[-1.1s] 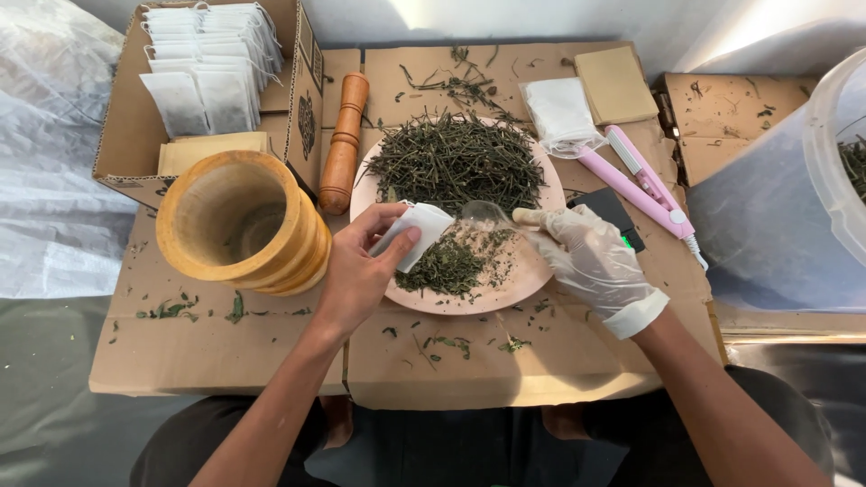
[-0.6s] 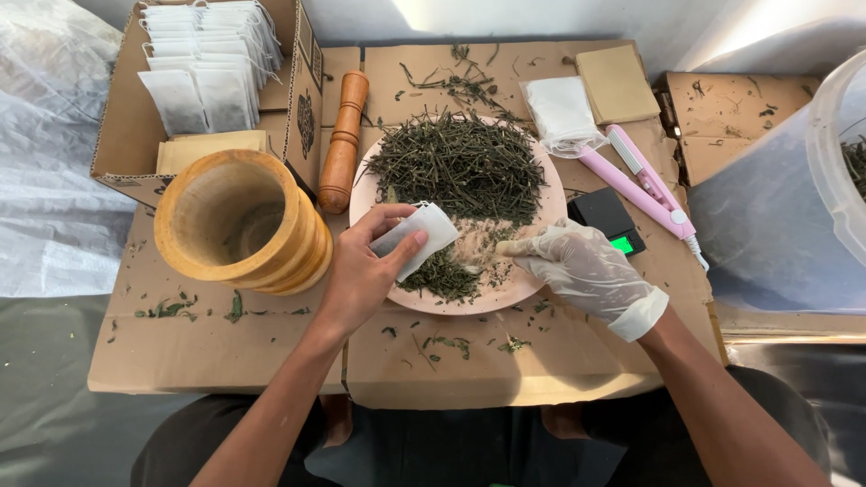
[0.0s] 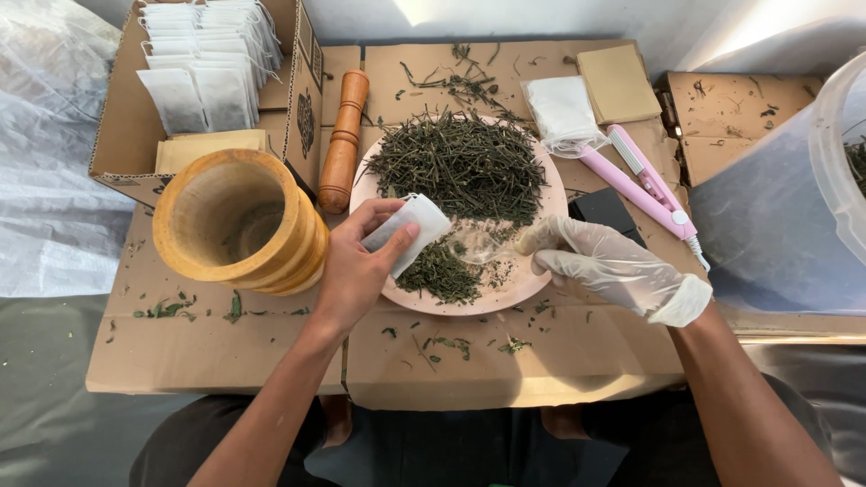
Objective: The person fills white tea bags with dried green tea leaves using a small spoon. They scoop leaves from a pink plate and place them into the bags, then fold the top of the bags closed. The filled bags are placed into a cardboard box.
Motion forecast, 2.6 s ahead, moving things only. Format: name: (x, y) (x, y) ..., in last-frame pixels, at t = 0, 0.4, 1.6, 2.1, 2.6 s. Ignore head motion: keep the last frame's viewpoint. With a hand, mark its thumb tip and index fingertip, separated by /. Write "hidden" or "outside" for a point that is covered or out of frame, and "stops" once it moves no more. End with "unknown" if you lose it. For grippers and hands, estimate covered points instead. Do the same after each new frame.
white tea bag: (411, 231) (409, 229) (416, 233) (419, 237) (428, 247)
clear plastic spoon: (495, 248) (484, 256) (490, 252) (513, 210) (496, 216)
left hand: (420, 228)/(410, 205) (412, 222)/(400, 203) (423, 231)/(408, 206) (423, 233)/(409, 208) (436, 241)/(425, 222)
right hand: (539, 265)/(524, 260) (534, 310)/(504, 246) (526, 221)/(509, 223) (570, 185)/(551, 180) (557, 206)/(528, 195)

